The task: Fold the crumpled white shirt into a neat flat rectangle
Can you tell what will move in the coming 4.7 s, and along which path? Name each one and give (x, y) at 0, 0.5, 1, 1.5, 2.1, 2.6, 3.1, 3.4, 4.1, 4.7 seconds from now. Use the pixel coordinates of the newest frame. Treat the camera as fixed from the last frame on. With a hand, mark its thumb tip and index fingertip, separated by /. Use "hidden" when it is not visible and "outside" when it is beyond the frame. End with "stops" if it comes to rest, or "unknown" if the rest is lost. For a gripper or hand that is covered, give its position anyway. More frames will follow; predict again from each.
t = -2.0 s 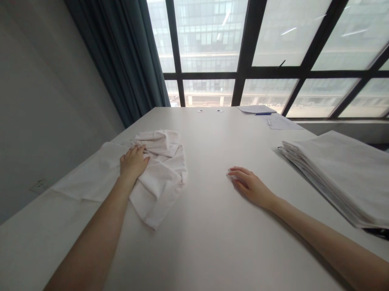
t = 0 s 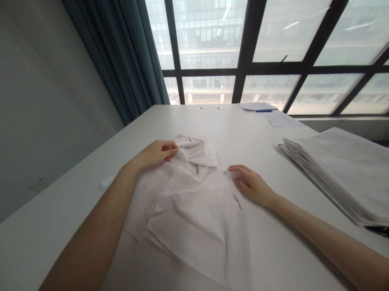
white short-sleeved shirt: (188, 206) (190, 209) (190, 209) (191, 209) (187, 205) (192, 205) (204, 209) (206, 212) stops
left hand: (180, 151)/(178, 155) (173, 146)/(170, 150) (173, 146)/(171, 152) (168, 142)/(167, 151) (137, 140)/(136, 147) (178, 141)/(182, 142) (215, 168)/(221, 169) (190, 153)/(192, 147) (188, 144)/(189, 140) (209, 164)/(211, 155)
right hand: (238, 179)/(227, 172) (232, 183)/(223, 179) (231, 182)/(225, 182) (233, 180)/(227, 182) (234, 182)/(233, 184) (237, 175)/(236, 176) (235, 179)/(228, 165) (232, 179)/(226, 173) (232, 182)/(224, 176) (228, 182)/(224, 179)

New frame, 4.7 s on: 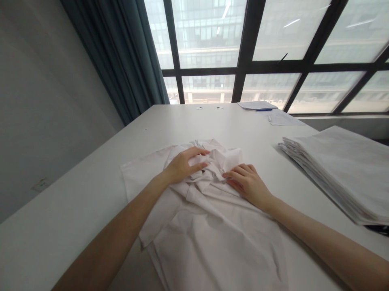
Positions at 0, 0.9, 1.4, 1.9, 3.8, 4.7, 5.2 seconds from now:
white short-sleeved shirt: (205, 212) (207, 211) (206, 210) (206, 210) (196, 208) stops
left hand: (208, 164)/(210, 155) (185, 145)/(185, 151) (174, 143)/(174, 150) (165, 148)/(170, 142) (131, 146)/(132, 135) (191, 154)/(188, 157) (123, 138)/(123, 141)
right hand: (228, 181)/(223, 178) (237, 168)/(233, 154) (242, 166)/(240, 150) (234, 181)/(229, 164) (266, 155)/(261, 154) (257, 159)/(255, 159) (275, 154)/(274, 148)

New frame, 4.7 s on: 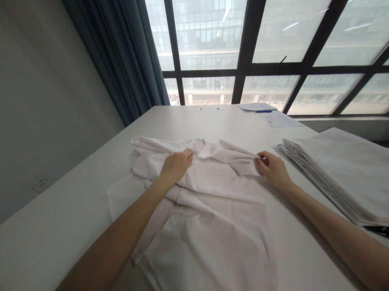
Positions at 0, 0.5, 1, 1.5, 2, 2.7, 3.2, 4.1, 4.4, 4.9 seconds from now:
left hand: (191, 155)/(188, 158) (124, 139)/(124, 141) (152, 144)/(157, 143) (164, 150)/(164, 150) (167, 149)/(165, 151) (200, 164)/(201, 169) (187, 161)/(181, 151) (191, 162)/(190, 157) (191, 164)/(190, 156) (197, 167)/(204, 166)
right hand: (257, 160)/(255, 160) (275, 155)/(274, 149) (251, 163)/(245, 155) (253, 164)/(253, 159) (260, 166)/(265, 174) (222, 160)/(216, 154) (224, 162)/(221, 155) (229, 158)/(226, 155) (229, 158)/(225, 155) (223, 161)/(214, 150)

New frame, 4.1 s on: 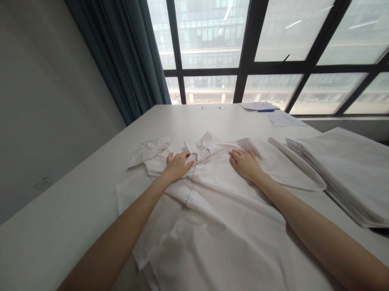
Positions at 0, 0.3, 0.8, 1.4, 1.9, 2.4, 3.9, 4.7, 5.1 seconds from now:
white short-sleeved shirt: (206, 207) (206, 207) (206, 207) (206, 207) (206, 206) (204, 200) (201, 190) (202, 188) (205, 183)
left hand: (193, 161)/(192, 156) (193, 163)/(192, 155) (200, 166)/(207, 166) (193, 161)/(194, 152) (192, 160)/(191, 161) (171, 133)/(171, 131) (170, 143)/(168, 145) (153, 156)/(153, 151) (147, 153)/(150, 150)
right hand: (231, 158)/(228, 154) (231, 158)/(227, 154) (226, 160)/(216, 149) (235, 151)/(228, 152) (237, 149)/(232, 155) (227, 157)/(224, 145) (219, 150)/(216, 143) (234, 197)/(220, 185) (239, 179)/(228, 166)

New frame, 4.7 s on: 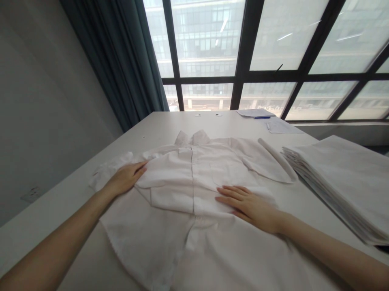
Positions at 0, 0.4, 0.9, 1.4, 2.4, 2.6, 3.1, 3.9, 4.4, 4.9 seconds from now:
left hand: (146, 168)/(147, 163) (140, 165)/(144, 161) (150, 174)/(154, 164) (146, 242)/(153, 214) (158, 175)/(158, 165) (158, 173)/(159, 163) (160, 169)/(162, 160) outside/(197, 270) outside (179, 283)/(187, 286)
right hand: (231, 216)/(216, 201) (236, 193)/(225, 179) (242, 182)/(233, 170) (254, 267)/(232, 237) outside/(173, 285) outside (235, 192)/(228, 179) outside outside outside

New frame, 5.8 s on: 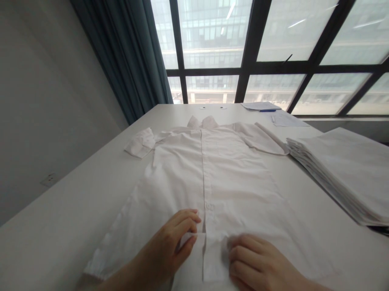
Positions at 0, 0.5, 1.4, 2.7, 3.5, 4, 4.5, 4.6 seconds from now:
left hand: (191, 234)/(198, 238) (205, 277)/(212, 264) (199, 262)/(214, 227) (183, 223)/(188, 197) (189, 163)/(190, 153) (168, 164)/(167, 153) (157, 162)/(154, 154) (152, 162)/(148, 158)
right hand: (230, 274)/(235, 284) (252, 237)/(253, 248) (235, 259)/(214, 240) (235, 276)/(213, 239) (230, 163)/(226, 155) (242, 166)/(238, 156) (256, 166)/(254, 158) (261, 164)/(259, 157)

